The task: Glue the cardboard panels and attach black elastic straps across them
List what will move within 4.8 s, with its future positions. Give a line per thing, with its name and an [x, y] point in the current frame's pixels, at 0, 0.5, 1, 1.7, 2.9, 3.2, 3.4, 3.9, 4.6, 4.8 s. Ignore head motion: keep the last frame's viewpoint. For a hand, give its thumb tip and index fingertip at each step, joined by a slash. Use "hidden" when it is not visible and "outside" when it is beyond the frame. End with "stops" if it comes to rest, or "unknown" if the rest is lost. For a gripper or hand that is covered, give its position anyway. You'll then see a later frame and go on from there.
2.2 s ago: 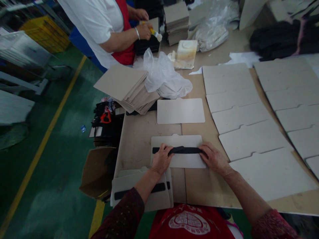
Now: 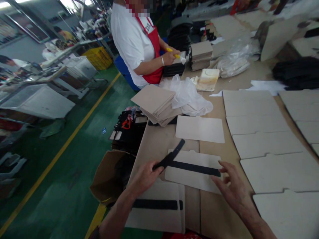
grey cardboard panel with tab: [193, 170] [193, 170] [194, 170] [199, 167] [158, 199] [153, 195] [155, 193] stops
grey cardboard panel with tab: [200, 129] [200, 129] [200, 129] [200, 129] [200, 129] [200, 129] [200, 129] [198, 128] [198, 146] [198, 162]
black elastic strap: [193, 167] [193, 167] [194, 168] [197, 165] [156, 197] [151, 193] [157, 191] stops
bunch of black elastic straps: [164, 162] [157, 153] [165, 155] [169, 151] [129, 197] [120, 192] [126, 190] [173, 133] [180, 145] [177, 158]
left hand: [163, 166]/[165, 166] [162, 159]/[159, 156] [167, 156]/[165, 160] [170, 159]/[169, 160] [125, 205]/[129, 205] [117, 200]/[122, 202] [128, 191]/[132, 197] [172, 136]/[172, 138] [177, 149]/[177, 150] [175, 160]/[175, 162]
right hand: [215, 175]/[220, 164] [223, 176]/[230, 169] [222, 178]/[226, 173] unknown

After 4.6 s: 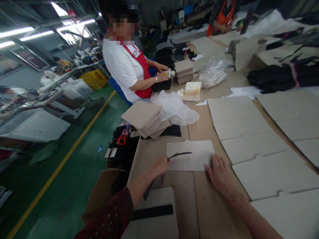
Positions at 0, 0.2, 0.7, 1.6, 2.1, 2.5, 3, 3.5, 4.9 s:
grey cardboard panel with tab: [190, 155] [192, 173] stops
black elastic strap: hidden hidden [191, 191] [188, 183] [192, 173] stops
bunch of black elastic straps: [172, 157] [170, 171] [174, 186] [162, 177] [166, 168] [167, 167] [167, 166] [167, 167] [166, 170]
left hand: [169, 161]/[170, 162] [167, 174]/[168, 175] [170, 190]/[171, 190] [169, 193]/[169, 187] [170, 172]/[168, 177] [171, 171]/[169, 176] [171, 171]/[170, 175] stops
right hand: [206, 166]/[212, 155] [209, 189]/[215, 176] [209, 186]/[199, 188] [215, 183]/[217, 181] [216, 174]/[217, 172] stops

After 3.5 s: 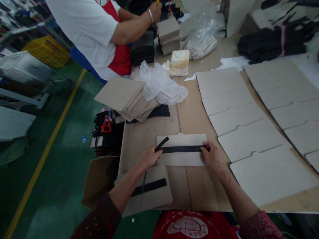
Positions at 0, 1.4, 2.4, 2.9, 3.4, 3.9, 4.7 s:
bunch of black elastic straps: [158, 148] [157, 151] [159, 149] [160, 149] [165, 148] [164, 148] [155, 150]
left hand: [162, 151]/[161, 155] [160, 152]/[161, 153] [161, 150]/[160, 151] [161, 150]/[160, 152] [161, 150]/[164, 151] [165, 150]/[164, 150] [160, 151]/[156, 148]

